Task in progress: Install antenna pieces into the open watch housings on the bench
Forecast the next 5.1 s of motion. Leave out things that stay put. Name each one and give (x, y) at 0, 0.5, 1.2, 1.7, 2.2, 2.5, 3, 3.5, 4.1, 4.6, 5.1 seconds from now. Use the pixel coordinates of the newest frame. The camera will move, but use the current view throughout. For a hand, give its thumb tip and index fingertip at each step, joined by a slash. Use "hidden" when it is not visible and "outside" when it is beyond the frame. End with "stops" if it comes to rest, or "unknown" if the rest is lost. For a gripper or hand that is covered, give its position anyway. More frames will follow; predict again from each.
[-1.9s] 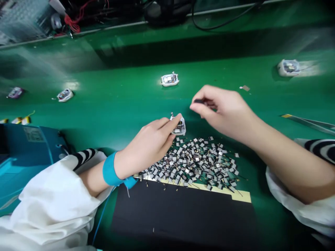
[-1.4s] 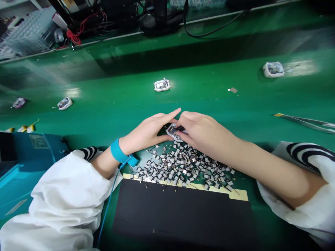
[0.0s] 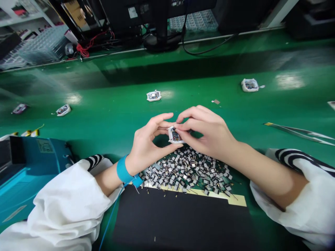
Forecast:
white open watch housing: (175, 135) (175, 134) (126, 100) (124, 103) stops
white open watch housing: (154, 96) (154, 96) (144, 94) (166, 125) (180, 128) (181, 128) (182, 129) stops
small black pressing stick: hidden hidden hidden hidden (188, 122) (187, 127) (190, 128) stops
left hand: (182, 146)/(174, 114) (179, 146)/(172, 114) (130, 104)/(122, 90) (156, 158)/(165, 157) (175, 137)/(177, 134) (176, 133)/(179, 131) (174, 138)/(178, 136) (175, 139)/(177, 137) (177, 139)/(178, 138) stops
right hand: (179, 130)/(179, 133) (179, 129)/(178, 132) (147, 100)/(141, 92) (170, 133)/(164, 120) (182, 126)/(176, 123) (179, 140)/(177, 124) (180, 139)/(176, 126) stops

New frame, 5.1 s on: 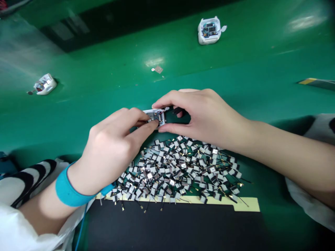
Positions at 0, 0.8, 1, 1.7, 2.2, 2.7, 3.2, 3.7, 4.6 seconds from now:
white open watch housing: (156, 117) (155, 119) (154, 119) (156, 119) (153, 120) (151, 120) (153, 120) (162, 121) (153, 128)
small black pressing stick: (177, 109) (193, 95) (176, 110) (176, 108) (169, 113) (164, 119) (167, 118) (184, 103) hidden
left hand: (151, 132)/(159, 126) (153, 133)/(159, 126) (151, 130)/(156, 128) (152, 131)/(157, 125) (153, 130)/(154, 126) (152, 127)/(150, 129) (150, 127)/(153, 127) (150, 135)/(162, 92) (159, 141)/(149, 81)
right hand: (161, 130)/(154, 112) (179, 107)/(169, 96) (167, 118)/(165, 108) (168, 116)/(158, 104) (159, 122)/(161, 115) (157, 120)/(168, 126) (156, 121)/(171, 125) (171, 110)/(174, 111) (151, 120)/(158, 120)

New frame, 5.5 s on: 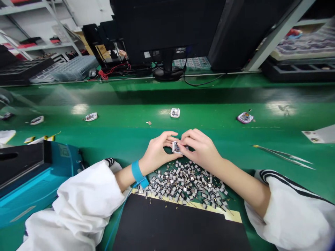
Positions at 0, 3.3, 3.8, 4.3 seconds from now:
white open watch housing: (177, 147) hidden hidden (125, 116)
white open watch housing: (175, 112) hidden hidden (179, 147)

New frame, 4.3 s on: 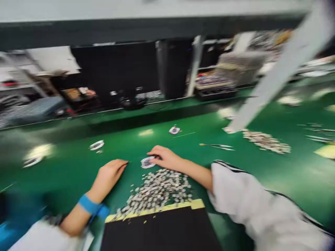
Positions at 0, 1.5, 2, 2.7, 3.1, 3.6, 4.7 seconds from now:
white open watch housing: (148, 162) (141, 159) stops
left hand: (131, 165)/(131, 160) (139, 165)/(142, 162) (138, 163)/(141, 158) (139, 163)/(141, 162) (140, 164)/(143, 162) stops

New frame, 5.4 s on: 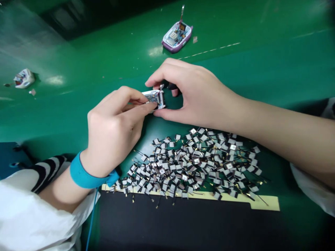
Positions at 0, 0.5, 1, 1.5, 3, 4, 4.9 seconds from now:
white open watch housing: (154, 100) (154, 101) (148, 101) (151, 102) (157, 108) (156, 117) (152, 105)
small black pressing stick: (171, 86) (171, 79) (160, 86) (161, 96) hidden hidden hidden
left hand: (149, 109)/(158, 107) (151, 109)/(156, 108) (150, 110)/(156, 109) (150, 110)/(155, 111) (149, 121)/(150, 66) (158, 130)/(150, 73) (156, 122)/(137, 79)
right hand: (157, 112)/(151, 92) (159, 91)/(151, 86) (153, 96)/(158, 97) (157, 97)/(168, 107) (156, 108)/(157, 102) (148, 107)/(160, 109) (149, 92)/(149, 96)

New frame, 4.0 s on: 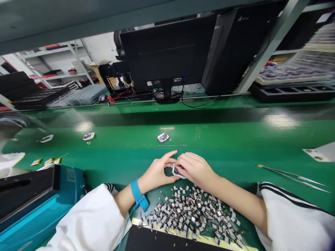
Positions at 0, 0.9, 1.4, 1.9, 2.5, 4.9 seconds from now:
white open watch housing: (178, 171) (175, 166) (172, 167) (168, 172) (128, 141) (116, 141)
purple open watch housing: (163, 137) (163, 137) (163, 137) (163, 137) (143, 141) (168, 164)
left hand: (178, 179)/(178, 152) (178, 174)/(172, 152) (177, 175)/(172, 154) (177, 176)/(173, 154) (133, 134)/(130, 130) (169, 181)/(174, 179)
right hand: (176, 165)/(180, 168) (176, 158)/(175, 160) (175, 162)/(176, 164) (170, 163)/(171, 165) (150, 139)/(149, 134) unknown

